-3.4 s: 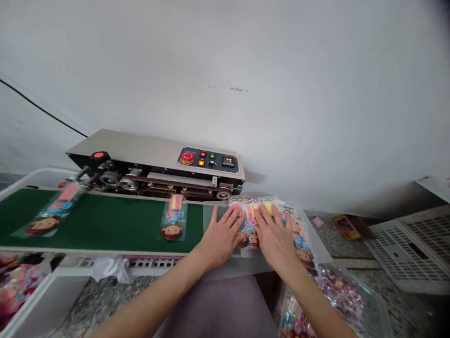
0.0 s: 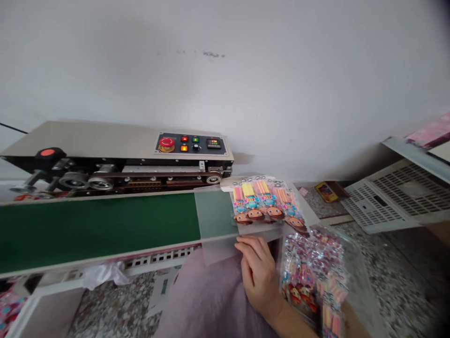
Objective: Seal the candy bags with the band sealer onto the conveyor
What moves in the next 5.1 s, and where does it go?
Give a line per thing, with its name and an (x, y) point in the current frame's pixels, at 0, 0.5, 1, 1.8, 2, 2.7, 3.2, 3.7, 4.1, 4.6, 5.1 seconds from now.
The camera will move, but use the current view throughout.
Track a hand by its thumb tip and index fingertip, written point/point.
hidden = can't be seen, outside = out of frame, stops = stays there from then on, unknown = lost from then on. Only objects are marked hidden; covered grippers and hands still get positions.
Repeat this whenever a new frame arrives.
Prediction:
pink candy bag with cartoon girl: (240, 205) (240, 205) (240, 205) (236, 211) (228, 211) (118, 217) (118, 217) hidden hidden hidden hidden
yellow candy bag with cartoon girl: (251, 202) (251, 202) (251, 202) (260, 183) (258, 186) (238, 216) (238, 211) (226, 205) (186, 209) (92, 217) (92, 217)
orange candy bag with cartoon girl: hidden hidden hidden hidden hidden hidden hidden (253, 203) (234, 206) (221, 208) (147, 214)
right hand: (248, 255)/(233, 248) (247, 258)/(231, 251) (262, 186)/(252, 187) (272, 160)/(275, 165) (268, 164)/(271, 167) (242, 183)/(242, 187) (244, 178)/(237, 177) (249, 206)/(245, 190) (243, 197)/(239, 185) (240, 206)/(237, 190) (254, 199)/(253, 187)

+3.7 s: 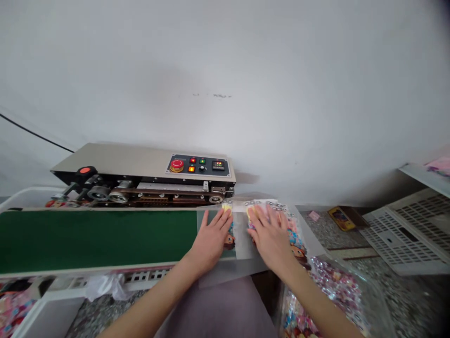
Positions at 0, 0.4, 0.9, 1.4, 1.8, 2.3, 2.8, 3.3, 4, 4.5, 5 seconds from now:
yellow candy bag with cartoon girl: (227, 225) (189, 226) (109, 227) (109, 227) hidden hidden hidden hidden hidden hidden hidden
orange candy bag with cartoon girl: (253, 225) (234, 227) (222, 227) (154, 227) (154, 227) (154, 227) hidden hidden hidden hidden hidden
candy bag with cartoon girl: hidden hidden (242, 228) (237, 228) (229, 227) (223, 227) (153, 229) (153, 229) hidden hidden hidden
candy bag with cartoon girl: hidden hidden hidden hidden (245, 229) (240, 227) (231, 227) (172, 226) (172, 226) hidden hidden
candy bag with cartoon girl: hidden hidden hidden hidden hidden hidden (254, 227) (237, 225) (179, 225) stops
candy bag with cartoon girl: hidden hidden hidden hidden hidden hidden hidden (253, 225) (238, 226) (213, 227) (136, 228)
candy bag with cartoon girl: hidden hidden hidden hidden hidden hidden hidden hidden (257, 225) (250, 226) (242, 227)
left hand: (221, 233)/(234, 218) (211, 229)/(218, 216) (230, 234)/(230, 216) (249, 243)/(250, 224) (237, 236)/(243, 221) (221, 236)/(228, 219) (242, 238)/(243, 219) (243, 238)/(244, 219) (243, 237)/(245, 220) (223, 235)/(225, 218) (251, 233)/(251, 216)
right hand: (250, 228)/(246, 211) (244, 218)/(241, 205) (241, 227)/(239, 210) (255, 221)/(255, 208) (251, 229)/(250, 213) (244, 227)/(237, 213) (258, 225)/(251, 211) (251, 221)/(248, 208) (258, 224)/(254, 211) (239, 226)/(240, 213) (258, 228)/(255, 213)

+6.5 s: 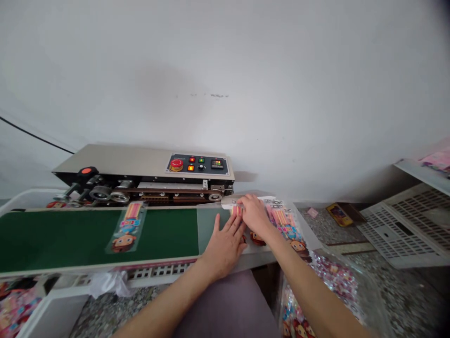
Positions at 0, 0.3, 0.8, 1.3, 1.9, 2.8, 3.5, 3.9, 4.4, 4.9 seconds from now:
pink candy bag with cartoon girl: (238, 225) (228, 223) (179, 223) (179, 223) hidden hidden hidden hidden hidden hidden
candy bag with cartoon girl: hidden (257, 224) (240, 227) (219, 225) (138, 226) hidden hidden hidden hidden hidden
candy bag with cartoon girl: hidden hidden (279, 223) (243, 223) (238, 226) (120, 228) (120, 228) hidden hidden hidden
candy bag with cartoon girl: hidden hidden hidden (272, 227) (260, 228) (215, 225) (109, 228) (109, 228) hidden hidden
pink candy bag with cartoon girl: hidden hidden hidden hidden (273, 223) (247, 222) (249, 224) (249, 223) (227, 223) (181, 226)
left hand: (246, 241)/(247, 221) (238, 237)/(240, 219) (243, 232)/(244, 218) (229, 233)/(230, 216) (248, 235)/(248, 219) (223, 231)/(223, 215) (250, 237)/(251, 218) (260, 233)/(260, 215) (232, 233)/(235, 217) (243, 229)/(246, 214)
right hand: (246, 207)/(239, 206) (256, 229)/(253, 217) (283, 223)/(275, 212) (237, 217)/(241, 205) (274, 222)/(279, 209) (243, 221)/(247, 204) (256, 224)/(257, 207) (262, 223)/(261, 209) (258, 225)/(257, 210) (253, 224)/(252, 211)

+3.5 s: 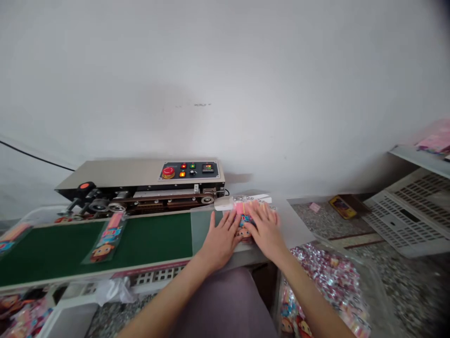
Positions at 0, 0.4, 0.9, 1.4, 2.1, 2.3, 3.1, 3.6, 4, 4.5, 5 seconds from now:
pink candy bag with cartoon girl: (241, 223) (239, 222) (220, 224) (176, 230) (176, 230) (176, 230) hidden hidden hidden hidden hidden
candy bag with cartoon girl: hidden hidden (237, 222) (237, 224) (214, 225) (203, 224) (203, 224) (203, 224) hidden hidden hidden
candy bag with cartoon girl: hidden hidden (246, 222) (248, 223) (230, 224) (230, 227) (221, 225) (218, 225) (182, 228) stops
candy bag with cartoon girl: hidden hidden hidden hidden (246, 221) (243, 223) (236, 224) (231, 221) (227, 224) (193, 227) (118, 236)
candy bag with cartoon girl: hidden hidden hidden hidden hidden hidden hidden hidden (244, 223) (226, 225) (211, 226)
left hand: (243, 235)/(243, 217) (251, 231)/(252, 213) (225, 233)/(228, 217) (235, 228)/(238, 214) (223, 230)/(222, 214) (231, 230)/(236, 214) (227, 230)/(230, 215) (223, 228)/(225, 213) (225, 228)/(227, 214) (216, 229)/(214, 214) (216, 231)/(216, 215)
right hand: (249, 223)/(249, 206) (255, 221)/(253, 208) (252, 223)/(250, 209) (246, 223)/(245, 210) (239, 225)/(237, 212) (241, 222)/(242, 208) (241, 223)/(242, 210) (232, 223)/(232, 207) (241, 220)/(242, 208) (235, 224)/(233, 209) (230, 228)/(230, 211)

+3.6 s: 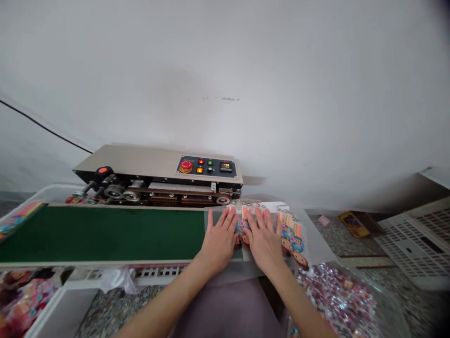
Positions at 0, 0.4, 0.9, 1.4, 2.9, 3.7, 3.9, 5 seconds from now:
candy bag with cartoon girl: (232, 228) (194, 226) (194, 226) (194, 226) hidden hidden hidden hidden
candy bag with cartoon girl: (246, 226) (243, 229) (205, 227) (130, 226) hidden hidden hidden hidden
candy bag with cartoon girl: hidden (259, 229) (240, 230) (223, 227) hidden hidden hidden hidden
candy bag with cartoon girl: hidden hidden hidden (249, 227) (137, 226) hidden hidden hidden
candy bag with cartoon girl: hidden hidden hidden hidden (229, 229) (116, 234) (116, 234) hidden
candy bag with cartoon girl: hidden hidden hidden hidden (247, 230) (218, 228) (198, 228) hidden
left hand: (237, 232)/(239, 216) (239, 232)/(241, 217) (230, 232)/(227, 216) (230, 234)/(230, 217) (234, 236)/(236, 218) (212, 328)/(227, 307) outside/(231, 316) outside
right hand: (246, 228)/(246, 211) (256, 227)/(257, 213) (251, 230)/(249, 214) (244, 233)/(245, 215) (243, 230)/(245, 213) (209, 229)/(218, 208) (210, 242)/(216, 221) outside

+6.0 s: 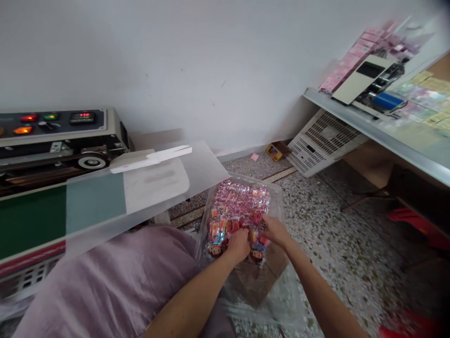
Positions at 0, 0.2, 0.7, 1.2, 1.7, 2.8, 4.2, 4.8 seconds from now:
bunch of candy bags: (247, 237) (248, 239) (249, 241) (247, 242) (250, 242) (186, 180) (161, 182) (160, 182)
pink candy bag with cartoon girl: hidden hidden hidden hidden hidden hidden (109, 187) (94, 195)
left hand: (249, 243)/(254, 232) (236, 224)/(240, 212) (241, 227)/(244, 221) (244, 229)/(244, 224) (239, 224)/(242, 219) (151, 181)/(158, 180) (133, 196)/(138, 175) (103, 203)/(112, 184)
right hand: (263, 232)/(261, 222) (264, 235)/(256, 221) (266, 238)/(255, 230) unknown

